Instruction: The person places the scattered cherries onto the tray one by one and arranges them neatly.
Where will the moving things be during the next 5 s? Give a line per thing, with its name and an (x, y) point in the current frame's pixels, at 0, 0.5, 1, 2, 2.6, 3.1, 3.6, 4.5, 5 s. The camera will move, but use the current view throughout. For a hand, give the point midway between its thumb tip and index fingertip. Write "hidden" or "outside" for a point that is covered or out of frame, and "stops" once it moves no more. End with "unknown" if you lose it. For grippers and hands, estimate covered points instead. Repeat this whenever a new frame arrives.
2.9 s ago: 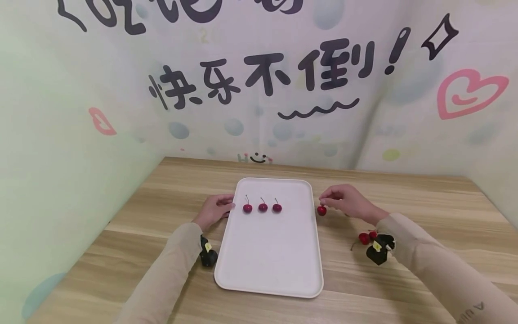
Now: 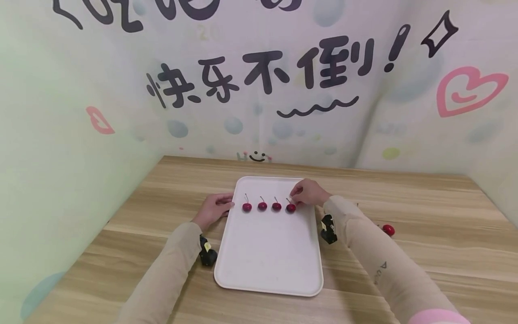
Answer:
red cherry with stem: (364, 237) (364, 237) (364, 237) hidden hidden (364, 243) (357, 238) (306, 230) (272, 234)
right hand: (292, 198) (311, 189) (338, 213) (345, 238) (343, 235) (343, 236) (339, 229) (292, 218) (261, 222)

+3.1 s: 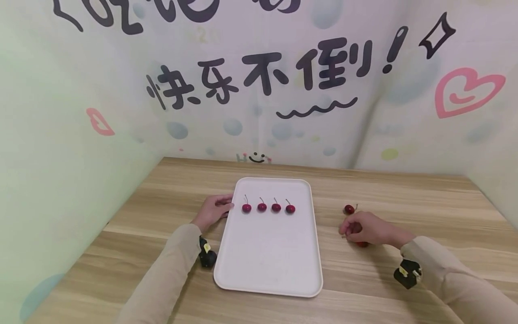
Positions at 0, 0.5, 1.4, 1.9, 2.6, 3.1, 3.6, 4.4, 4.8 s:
red cherry with stem: (363, 243) (356, 239) (305, 230) (272, 235) (247, 234) stops
right hand: (343, 237) (339, 229) (292, 219) (260, 223) (243, 222) (242, 222) (243, 222) (248, 219) (279, 216)

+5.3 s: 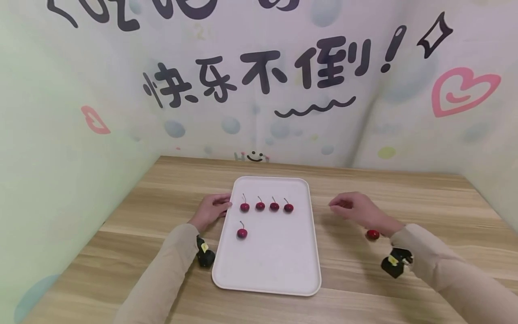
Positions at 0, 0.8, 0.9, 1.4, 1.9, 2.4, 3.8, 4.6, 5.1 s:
red cherry with stem: (372, 235) (372, 235) (372, 235) (372, 235) (370, 235) (367, 232) (296, 231) (259, 229) (259, 232)
right hand: (329, 208) (362, 220) (364, 220) (363, 225) (357, 226) (354, 219) (289, 219) (254, 218) (254, 222)

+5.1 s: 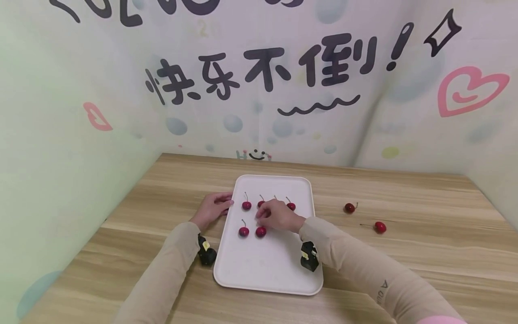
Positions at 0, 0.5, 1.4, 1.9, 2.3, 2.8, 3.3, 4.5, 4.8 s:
right hand: (256, 221) (257, 220) (257, 221) (264, 212) (293, 200) (334, 193) (350, 201) stops

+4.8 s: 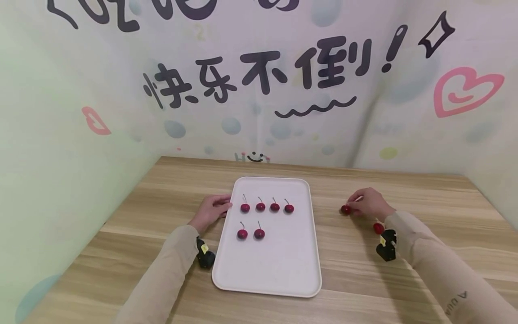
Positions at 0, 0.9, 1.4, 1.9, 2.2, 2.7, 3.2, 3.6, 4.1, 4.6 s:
red cherry with stem: (346, 210) (341, 214) (341, 215) hidden hidden hidden (347, 220) (345, 221) (338, 222) (307, 226)
right hand: (346, 205) (341, 207) (337, 206) (332, 209) (331, 211) (331, 212) (333, 211) (334, 211) (327, 209) (301, 213)

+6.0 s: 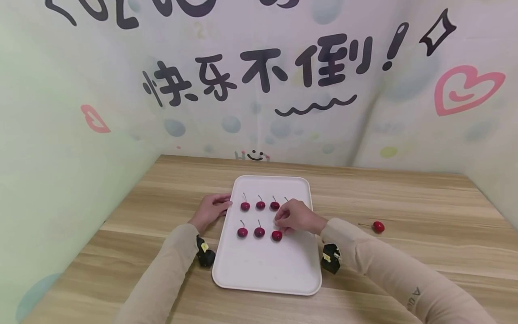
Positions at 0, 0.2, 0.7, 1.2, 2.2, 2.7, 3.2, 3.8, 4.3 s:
right hand: (275, 224) (275, 225) (274, 225) (274, 225) (294, 218) (339, 210) (358, 217) (360, 225) (357, 226)

